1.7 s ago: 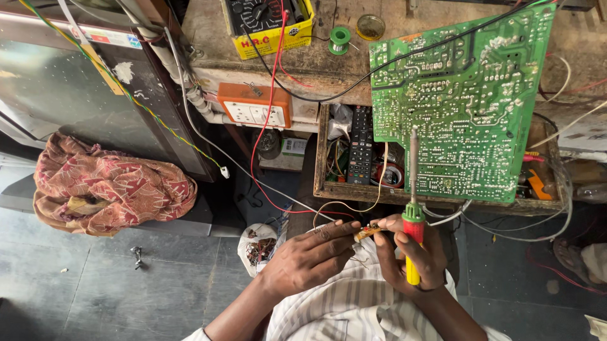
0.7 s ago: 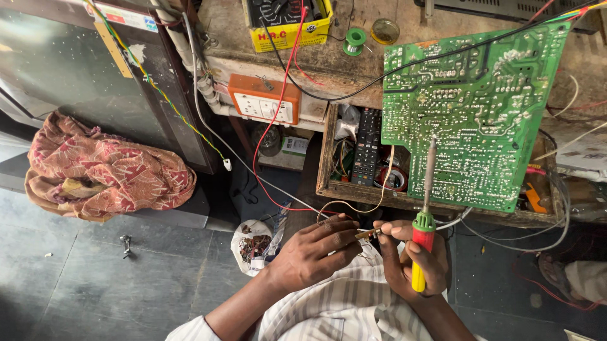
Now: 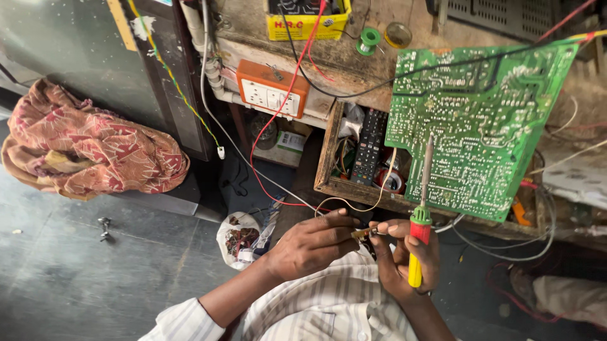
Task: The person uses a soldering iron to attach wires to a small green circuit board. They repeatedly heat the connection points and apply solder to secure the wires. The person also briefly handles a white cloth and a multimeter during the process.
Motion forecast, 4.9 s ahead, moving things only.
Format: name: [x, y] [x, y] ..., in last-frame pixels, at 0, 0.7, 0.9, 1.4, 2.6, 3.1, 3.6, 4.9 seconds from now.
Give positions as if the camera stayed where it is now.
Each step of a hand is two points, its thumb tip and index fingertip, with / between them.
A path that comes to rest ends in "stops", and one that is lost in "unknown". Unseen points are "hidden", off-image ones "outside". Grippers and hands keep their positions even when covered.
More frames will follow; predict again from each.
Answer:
red and yellow soldering iron: [421, 218] [421, 224] [411, 212] [399, 209] [408, 224] [422, 216] [415, 206] [405, 197]
small green circuit board with wires: [363, 233] [362, 235] [368, 233] [371, 237] [381, 246] [387, 234] [384, 230] [374, 219]
left hand: [349, 253]/[357, 244] [343, 248]/[356, 239] [348, 257]/[363, 248] [355, 251]/[359, 242] [352, 225]/[354, 223] [349, 223]/[354, 223] [352, 228]/[359, 221] [338, 206]/[343, 207]
right hand: [376, 240]/[409, 237] [373, 241]/[407, 242] [377, 236]/[407, 229] [385, 234]/[403, 222] [391, 244]/[409, 240] [392, 243]/[419, 232] [388, 234]/[412, 219] [387, 229]/[400, 206]

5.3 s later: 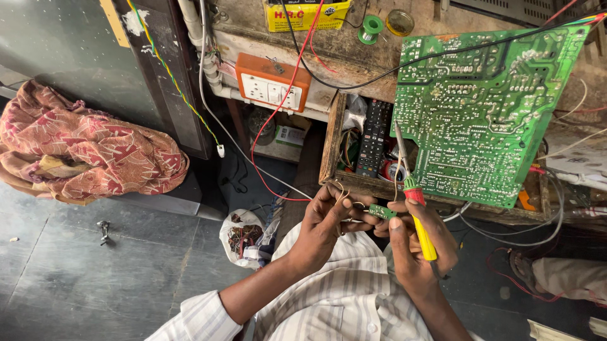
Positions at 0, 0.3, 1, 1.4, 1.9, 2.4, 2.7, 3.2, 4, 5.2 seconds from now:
red and yellow soldering iron: [413, 189] [413, 189] [413, 189] [415, 188] [419, 197] [418, 199] [406, 182] [405, 182] [393, 190] [390, 187]
small green circuit board with wires: [382, 211] [383, 213] [383, 213] [384, 212] [388, 213] [386, 213] [376, 203] [374, 201] [365, 205] [363, 210]
left hand: [344, 198]/[349, 200] [345, 199]/[350, 201] [347, 200]/[355, 197] [347, 200]/[356, 196] [349, 206]/[357, 200] [346, 205]/[352, 202] [340, 204]/[343, 201] [341, 209]/[339, 210] [341, 209]/[347, 203] [344, 213]/[340, 221]
right hand: [395, 221]/[409, 197] [393, 220]/[409, 197] [392, 220]/[408, 199] [394, 219]/[410, 199] [392, 224]/[414, 210] [389, 225]/[410, 212] [384, 213]/[401, 193] [381, 211]/[398, 193] [372, 217]/[387, 201] [371, 219]/[386, 198]

